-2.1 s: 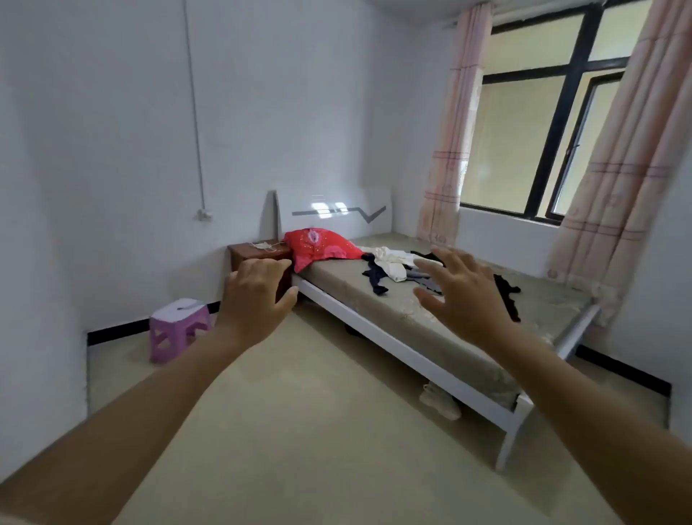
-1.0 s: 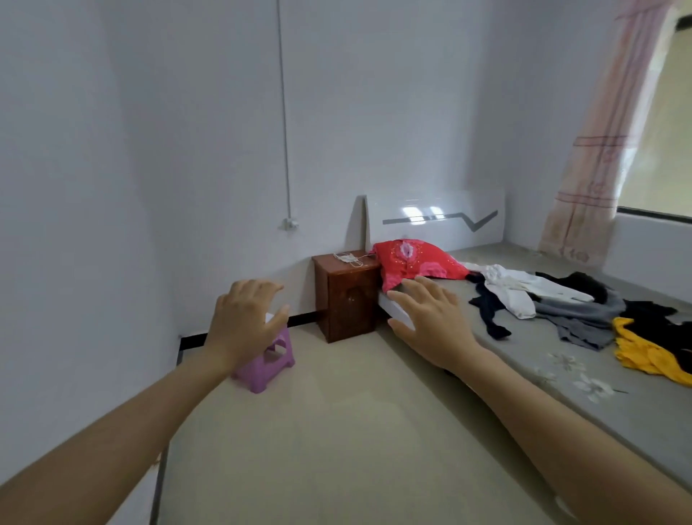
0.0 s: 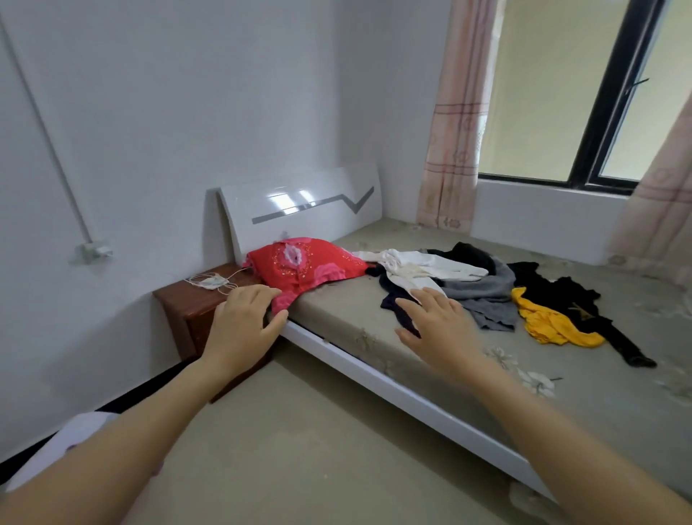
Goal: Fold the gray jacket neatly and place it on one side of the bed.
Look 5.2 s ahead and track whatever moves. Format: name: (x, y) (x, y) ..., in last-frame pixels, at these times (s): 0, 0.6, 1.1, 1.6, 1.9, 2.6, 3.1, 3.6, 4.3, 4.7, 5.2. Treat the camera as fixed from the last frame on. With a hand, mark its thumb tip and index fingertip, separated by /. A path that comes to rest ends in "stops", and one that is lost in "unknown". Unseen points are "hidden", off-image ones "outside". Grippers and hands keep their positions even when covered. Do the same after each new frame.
gray hooded jacket: (483, 293) (483, 293) (483, 293) (483, 293) (483, 293) (483, 293) (483, 293) (483, 293) (475, 280) (474, 261) (478, 248)
left hand: (286, 312)/(280, 290) (301, 223)/(297, 219) (356, 214)/(355, 216) (395, 223)/(394, 228) (426, 233)/(425, 238) (478, 276)/(477, 278) (468, 283)/(465, 283) (461, 300)/(459, 297) (457, 289)/(455, 290) (457, 273)/(456, 270) (469, 256)/(468, 252)
right hand: (393, 321)/(392, 287) (398, 246)/(401, 228) (419, 240)/(423, 228) (443, 254)/(448, 249) (458, 258)/(468, 255) (513, 287)/(518, 286) (496, 289)/(499, 287) (486, 304)/(484, 296) (488, 291)/(488, 294) (492, 267)/(492, 270) (508, 246)/(506, 247)

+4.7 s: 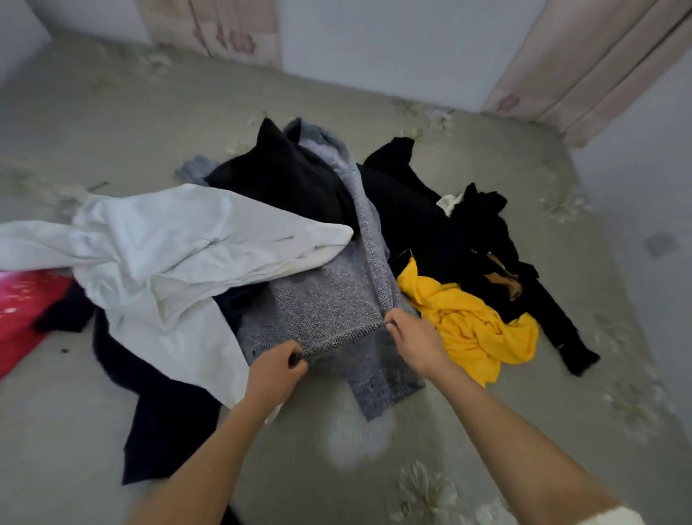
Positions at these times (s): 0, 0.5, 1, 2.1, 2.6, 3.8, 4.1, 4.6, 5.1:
gray hooded jacket: (335, 292) (367, 382) outside (592, 506) (592, 506) (592, 506) (494, 362) (619, 476) (685, 519)
plain black garment: (287, 180) (287, 180) (287, 180) (404, 381) (397, 374) (264, 299) stops
left hand: (303, 358)/(297, 363) (347, 451)/(346, 479) outside (389, 467)/(389, 468) (354, 428)/(356, 433) (399, 395)/(383, 366) (396, 391)/(393, 393) (497, 361)/(505, 379) (475, 426)/(478, 439)
right hand: (389, 319)/(387, 321) (475, 368)/(470, 378) outside (499, 458)/(526, 450) (456, 363)/(460, 368) (439, 387)/(438, 360) (419, 447)/(427, 412) (661, 373)/(655, 374) (629, 458)/(633, 462)

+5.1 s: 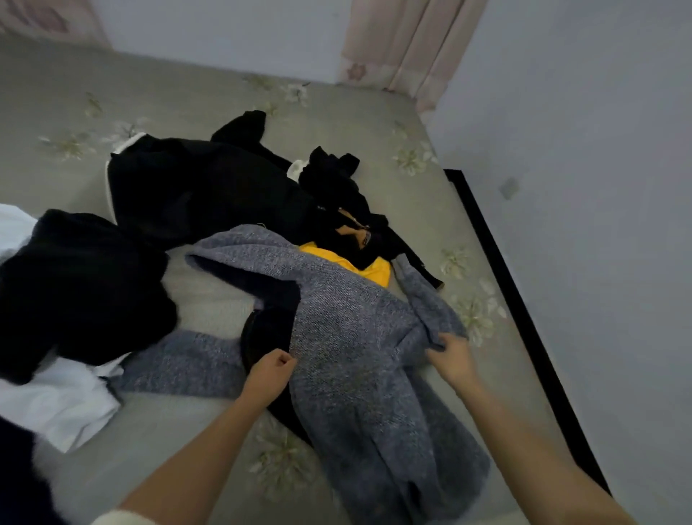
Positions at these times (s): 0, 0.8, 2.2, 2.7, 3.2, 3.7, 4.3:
gray hooded jacket: (357, 363) (301, 275) (270, 397) (237, 463) (249, 343) (216, 375) outside
left hand: (295, 357)/(294, 368) (267, 331)/(245, 325) (88, 166)/(50, 168) (221, 434)/(209, 412) (172, 390)/(140, 361) (175, 365)/(166, 379) outside
right hand: (419, 349)/(424, 352) (317, 288)/(328, 254) (532, 198)/(532, 198) (341, 426)/(346, 414) (304, 407)/(309, 404) (342, 393)/(341, 404) outside

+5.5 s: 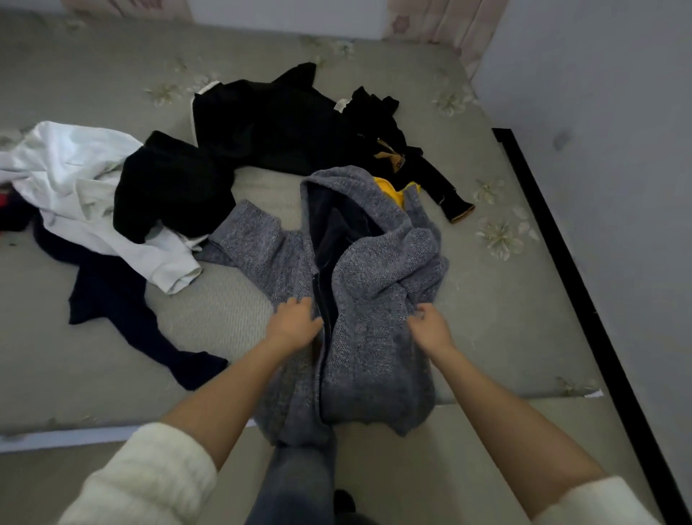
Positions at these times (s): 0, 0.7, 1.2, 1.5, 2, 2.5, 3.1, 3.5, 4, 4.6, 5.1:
gray hooded jacket: (341, 303) (352, 264) (363, 265) (378, 253) (384, 275) (359, 291) (356, 303) (360, 296) (359, 289) (363, 276) (355, 281)
left hand: (318, 316)/(308, 304) (385, 239)/(379, 233) (413, 241)/(398, 238) (434, 238)/(417, 230) (384, 268)/(370, 260) (327, 285)/(306, 276) (311, 280)/(308, 273) (329, 266)/(311, 271) (322, 215)/(316, 216) (330, 205)/(320, 190) (361, 306)/(352, 296)
right hand: (408, 316)/(416, 308) (450, 255)/(457, 258) (423, 241)/(430, 239) (512, 194)/(513, 195) (469, 264)/(482, 259) (377, 309)/(374, 283) (416, 322)/(409, 312) (383, 260)/(395, 234) (394, 256)/(411, 245) (403, 205)/(400, 200) (434, 315)/(438, 305)

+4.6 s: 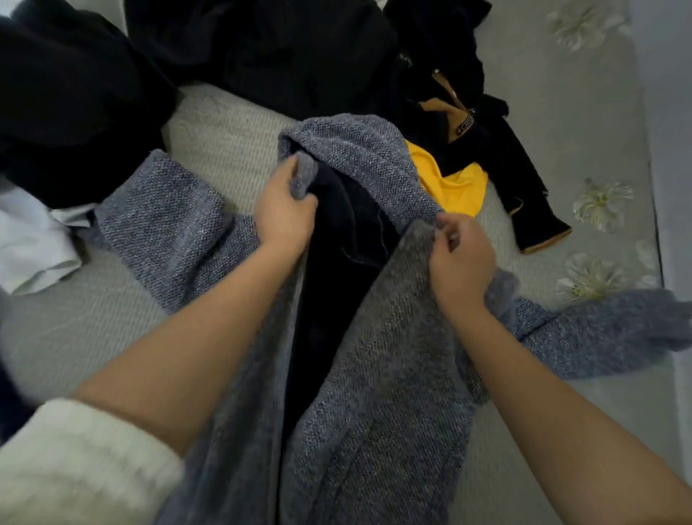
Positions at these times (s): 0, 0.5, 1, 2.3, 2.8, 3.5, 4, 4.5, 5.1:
gray hooded jacket: (341, 336) (325, 340) (335, 387) (334, 418) (333, 401) (310, 338) (283, 337) (285, 371) (280, 361)
left hand: (306, 195)/(295, 162) (321, 395)/(315, 362) (328, 500)/(303, 519) outside (228, 467)/(210, 451) (139, 212)/(119, 221) (87, 249)/(45, 252) (26, 299)/(6, 273) outside/(12, 307)
right hand: (445, 228)/(443, 213) (447, 440)/(459, 416) outside outside (379, 494)/(383, 462) (307, 228)/(319, 218) (251, 217)/(277, 174) (287, 275)/(295, 254) (251, 289)/(262, 267)

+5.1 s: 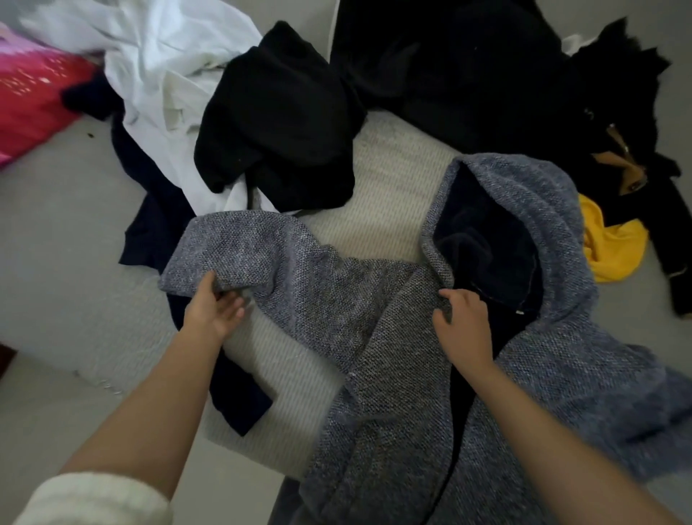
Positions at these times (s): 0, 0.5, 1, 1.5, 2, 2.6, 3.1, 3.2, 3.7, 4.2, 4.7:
gray hooded jacket: (449, 373) (428, 366) (464, 389) (458, 396) (484, 401) (501, 398) (524, 393) (524, 393) (522, 388) (476, 388) (450, 375)
left hand: (219, 269)/(233, 280) (54, 181)/(59, 184) (513, 483)/(522, 449) (381, 365)/(368, 326) (457, 426)/(448, 385) (533, 424)/(520, 382) (569, 434)/(555, 395) (567, 431)/(554, 394) (542, 412)/(531, 382) (481, 358)/(496, 370) (435, 514)/(417, 510)
right hand: (437, 306)/(442, 287) (413, 304)/(417, 284) (620, 437)/(575, 440) (518, 511)/(529, 510) (665, 519)/(666, 509) outside outside outside outside outside/(654, 516) outside/(511, 513)

